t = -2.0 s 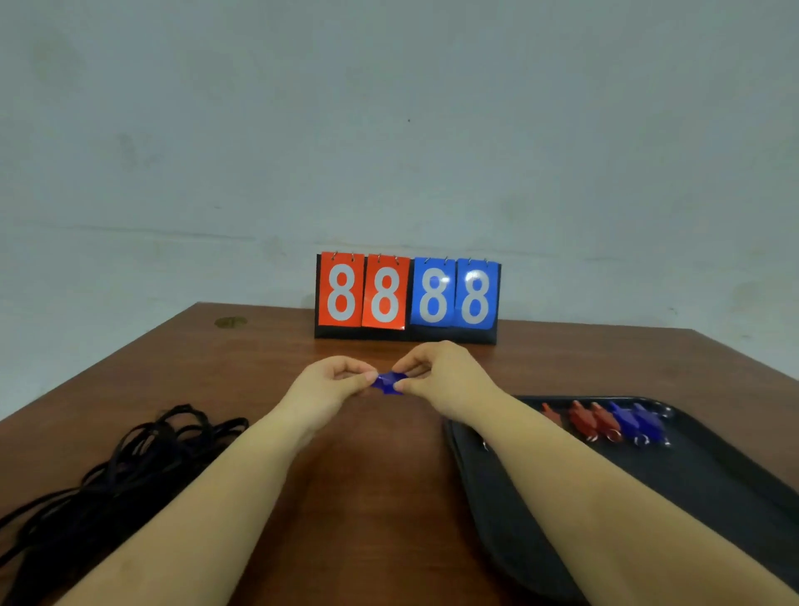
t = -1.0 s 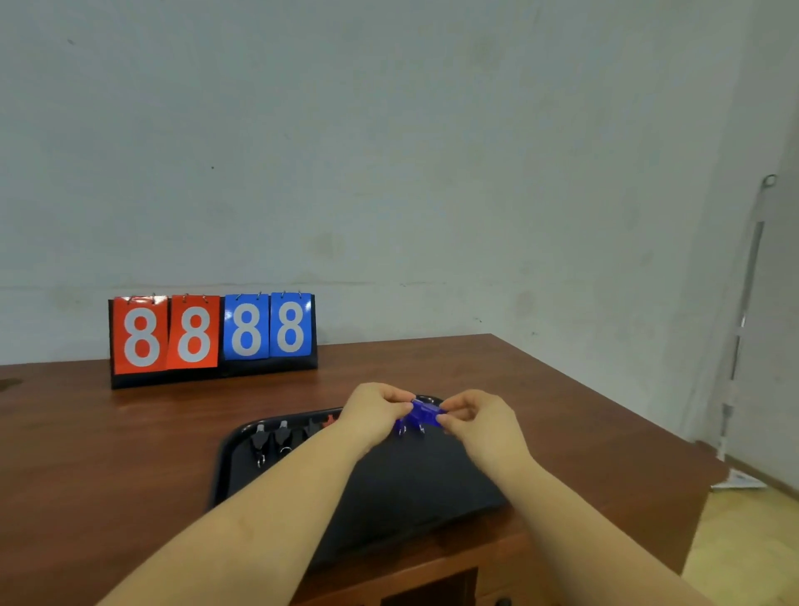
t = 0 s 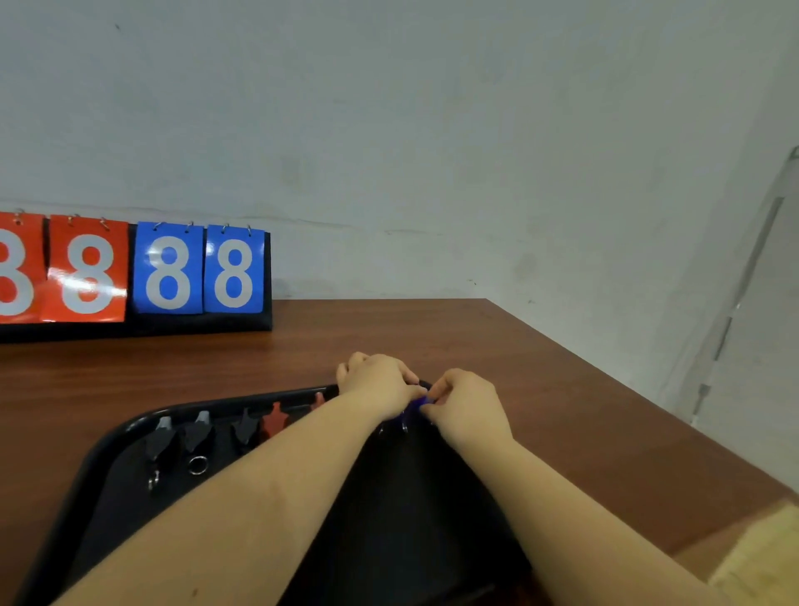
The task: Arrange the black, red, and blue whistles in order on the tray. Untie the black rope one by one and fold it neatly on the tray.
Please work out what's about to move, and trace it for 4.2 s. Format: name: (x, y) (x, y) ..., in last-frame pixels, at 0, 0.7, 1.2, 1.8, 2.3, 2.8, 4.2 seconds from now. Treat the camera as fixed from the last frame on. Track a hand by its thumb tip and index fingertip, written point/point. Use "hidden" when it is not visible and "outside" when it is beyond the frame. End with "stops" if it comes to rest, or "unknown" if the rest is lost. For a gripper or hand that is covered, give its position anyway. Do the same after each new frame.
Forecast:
left hand: (427, 382)/(418, 377) (118, 479)/(162, 460) outside outside outside outside unknown
right hand: (424, 403)/(430, 399) (252, 477)/(252, 451) outside outside outside (155, 507)/(148, 487) unknown

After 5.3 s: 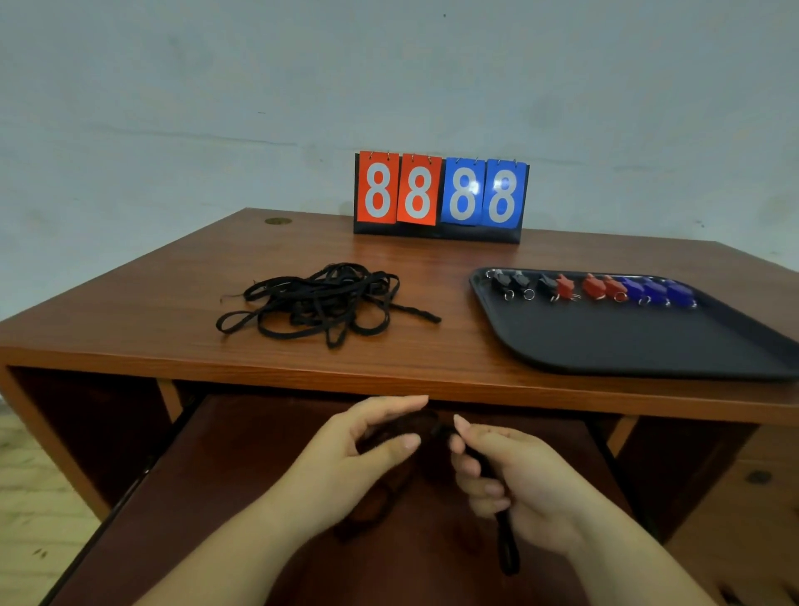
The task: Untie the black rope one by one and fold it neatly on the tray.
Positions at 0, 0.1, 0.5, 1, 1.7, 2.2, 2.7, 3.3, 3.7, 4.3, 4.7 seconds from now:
black lanyard rope: (447, 435) (442, 434) (432, 448) (438, 500) (421, 452) (462, 472) (422, 499) (412, 521) (409, 461) (420, 515) (449, 552)
left hand: (421, 437)/(432, 395) (434, 453)/(442, 403) (420, 421)/(431, 434) (428, 423)/(438, 434) (369, 368)/(386, 389) (355, 391)/(349, 418) (344, 400)/(340, 425) (407, 426)/(405, 449) (381, 418)/(372, 447) (419, 442)/(434, 443) (427, 456)/(443, 443)
right hand: (450, 422)/(449, 453) (445, 425)/(448, 457) (427, 432)/(415, 480) (414, 434)/(405, 465) (424, 447)/(422, 497) (506, 461)/(527, 496) (499, 453)/(518, 497) (426, 461)/(422, 494) (474, 463)/(466, 461) (517, 427)/(517, 395) (444, 459)/(461, 429)

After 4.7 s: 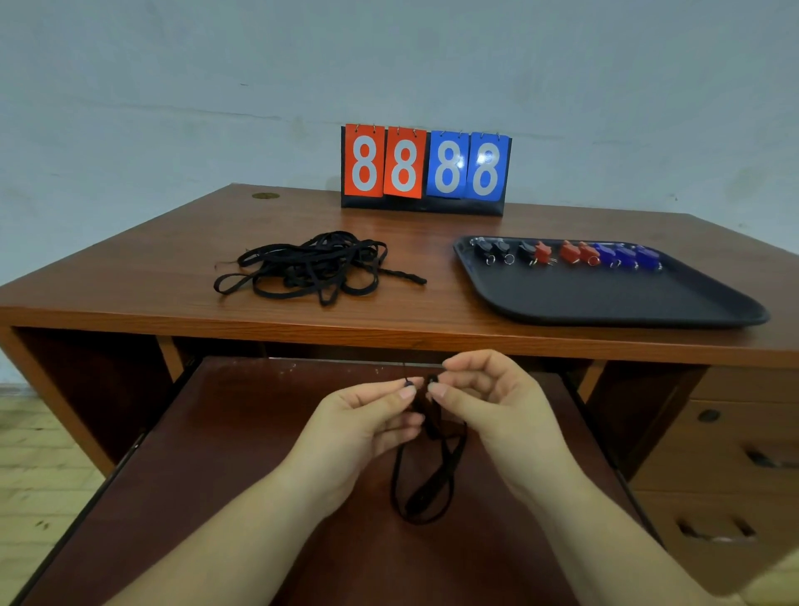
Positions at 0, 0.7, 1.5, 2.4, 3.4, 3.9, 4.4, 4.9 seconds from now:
black lanyard rope: (433, 469) (433, 455) (417, 387) (508, 289) (533, 263) stops
black lanyard rope: hidden hidden hidden hidden hidden (408, 273) (397, 271) (448, 254)
left hand: (414, 392)/(428, 382) (421, 399)/(431, 385) (353, 362)/(357, 356) (427, 290)/(428, 284) (481, 260)/(473, 258) (431, 240)/(416, 231) (377, 249)/(378, 253) (424, 250)/(422, 270)
right hand: (429, 393)/(444, 366) (426, 393)/(430, 374) (475, 401)/(469, 387) (580, 295)/(585, 286) (585, 268)/(586, 264) (549, 261)/(548, 247) (405, 277)/(417, 266) (480, 242)/(482, 242)

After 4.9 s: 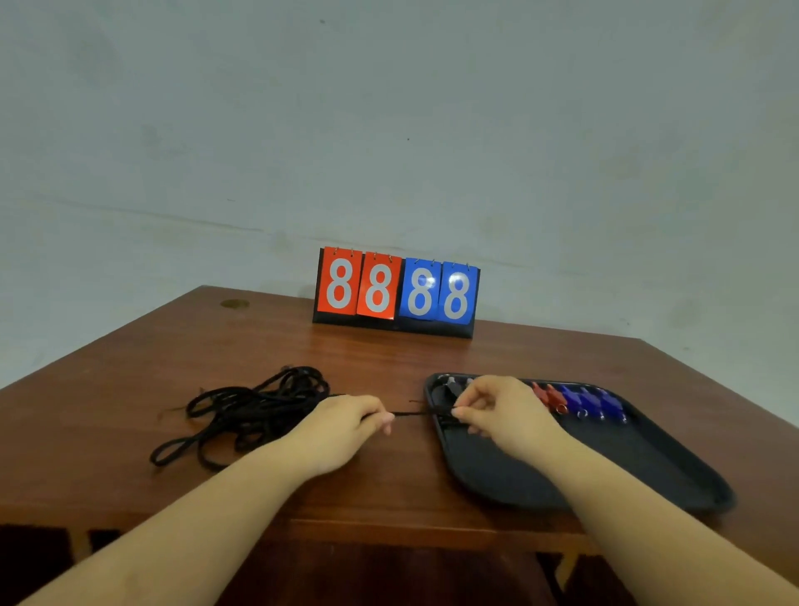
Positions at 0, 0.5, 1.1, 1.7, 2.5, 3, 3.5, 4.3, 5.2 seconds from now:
black lanyard rope: (418, 414) (433, 415) (457, 394) (450, 548) outside outside outside outside outside
left hand: (394, 412)/(390, 433) (402, 397)/(397, 421) (370, 380)/(367, 402) (380, 544)/(405, 520) outside/(395, 588) (370, 601)/outside (328, 558)/(342, 575) outside (340, 603)/outside
right hand: (452, 409)/(454, 410) (443, 397)/(435, 372) (508, 391)/(505, 422) (451, 546)/outside outside outside outside outside outside

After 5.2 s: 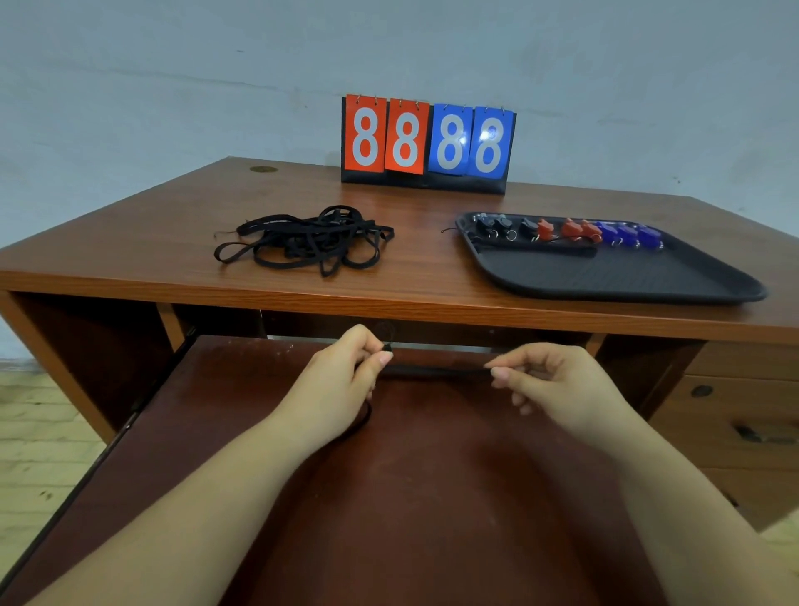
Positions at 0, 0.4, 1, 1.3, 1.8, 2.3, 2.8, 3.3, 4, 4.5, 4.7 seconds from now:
black lanyard rope: (424, 371) (430, 374) (466, 404) (451, 427) (462, 430) (467, 434) (473, 427) (448, 367) (471, 302) (569, 200) (585, 204)
left hand: (387, 351)/(384, 362) (396, 356)/(392, 366) (432, 386)/(429, 397) (445, 371)/(454, 369) (451, 387)/(449, 368) (449, 389)/(457, 374) (418, 368)/(417, 362) (374, 346)/(374, 340) (362, 306)/(357, 301) (456, 228)/(452, 225) (487, 228)/(480, 225)
right hand: (492, 369)/(484, 367) (495, 366)/(489, 355) (508, 343)/(502, 309) (460, 372)/(463, 333) (459, 383)/(456, 342) (457, 382)/(451, 374) (445, 392)/(437, 379) (488, 389)/(480, 380) (543, 320)/(537, 305) (611, 234)/(614, 226) (618, 236)/(624, 232)

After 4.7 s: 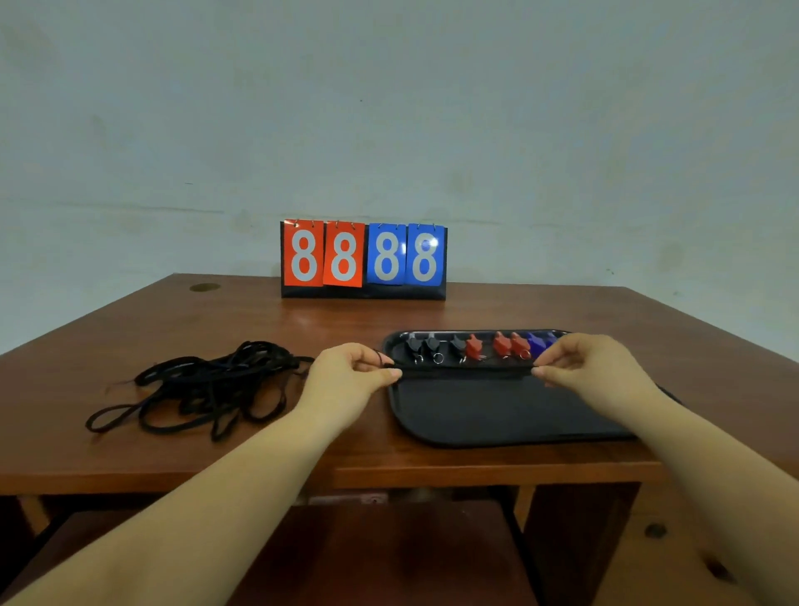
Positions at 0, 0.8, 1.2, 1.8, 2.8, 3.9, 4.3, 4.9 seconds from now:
black lanyard rope: (464, 374) (463, 374) (441, 392) stops
black lanyard rope: hidden hidden hidden (256, 419) (325, 380) (340, 547) outside outside
left hand: (397, 370)/(390, 367) (404, 368)/(379, 356) (320, 364)/(313, 368) (244, 422)/(252, 399) (287, 384)/(300, 356) (245, 470)/(267, 463) (272, 572)/(281, 553) (254, 544)/(294, 538)
right hand: (531, 370)/(536, 367) (517, 377)/(518, 368) (456, 384)/(457, 366) (256, 418)/(261, 407) (362, 364)/(358, 366) (342, 513)/(348, 513) (291, 586)/(279, 599) (289, 588)/outside

